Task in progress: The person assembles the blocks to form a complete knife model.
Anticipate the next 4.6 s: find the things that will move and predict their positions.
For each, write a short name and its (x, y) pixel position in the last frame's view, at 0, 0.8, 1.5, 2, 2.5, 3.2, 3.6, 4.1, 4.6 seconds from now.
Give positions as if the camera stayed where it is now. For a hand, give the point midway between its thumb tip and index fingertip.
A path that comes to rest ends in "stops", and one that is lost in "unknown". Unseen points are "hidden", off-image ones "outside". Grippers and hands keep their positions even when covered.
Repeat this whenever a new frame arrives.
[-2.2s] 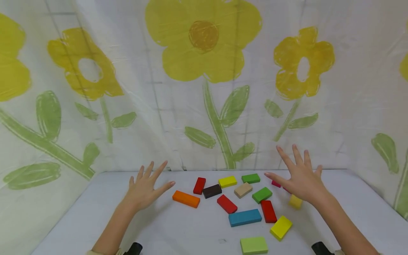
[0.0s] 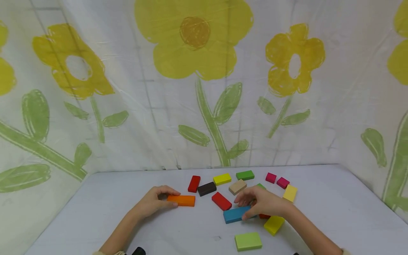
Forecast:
blue long block: (239, 214) (235, 215) (227, 210) (221, 204) (216, 201) (210, 202) stops
right hand: (235, 210) (233, 215) (225, 211) (218, 205) (214, 202) (208, 202) (206, 203) (207, 203) (211, 200)

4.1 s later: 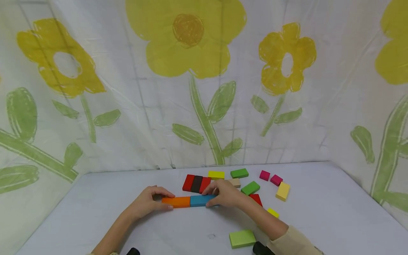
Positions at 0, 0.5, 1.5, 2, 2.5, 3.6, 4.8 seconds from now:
light green block: (242, 239) (242, 239) (242, 239) (243, 238) (243, 238) (236, 215) (230, 191)
right hand: (201, 202) (205, 199) (231, 216) (234, 231) (234, 238) (228, 215) (223, 191)

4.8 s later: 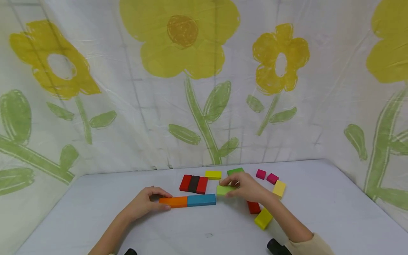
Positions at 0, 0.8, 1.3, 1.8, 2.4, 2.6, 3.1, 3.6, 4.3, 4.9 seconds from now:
right hand: (220, 190) (219, 196) (218, 198) (219, 199) (218, 198) (219, 198) (226, 194) (243, 202) (259, 210) (263, 217)

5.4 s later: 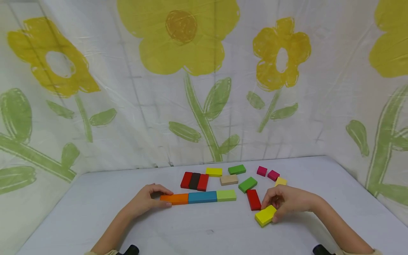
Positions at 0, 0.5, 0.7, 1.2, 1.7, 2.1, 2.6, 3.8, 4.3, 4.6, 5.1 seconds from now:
bright yellow block: (266, 215) (256, 206) (252, 204) (237, 204) (247, 197) (248, 195) (249, 196) (245, 193) stops
right hand: (264, 214) (256, 206) (251, 204) (236, 204) (245, 198) (245, 196) (246, 197) (245, 194) stops

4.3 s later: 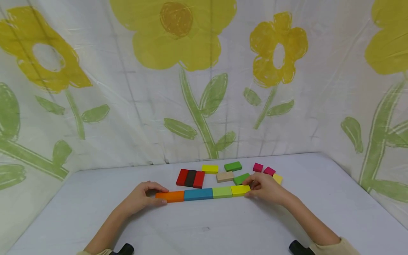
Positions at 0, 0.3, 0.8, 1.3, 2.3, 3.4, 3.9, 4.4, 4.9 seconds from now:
right hand: (241, 191) (241, 192) (243, 190) (256, 181) (263, 186) (257, 188) stops

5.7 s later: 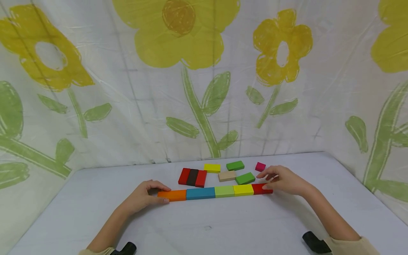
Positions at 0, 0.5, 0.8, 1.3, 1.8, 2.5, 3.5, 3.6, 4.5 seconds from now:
left hand: (167, 195) (168, 195) (167, 195) (172, 191) (176, 194) stops
right hand: (258, 184) (245, 176) (231, 172) (208, 171) (199, 176) (195, 177) (197, 178) stops

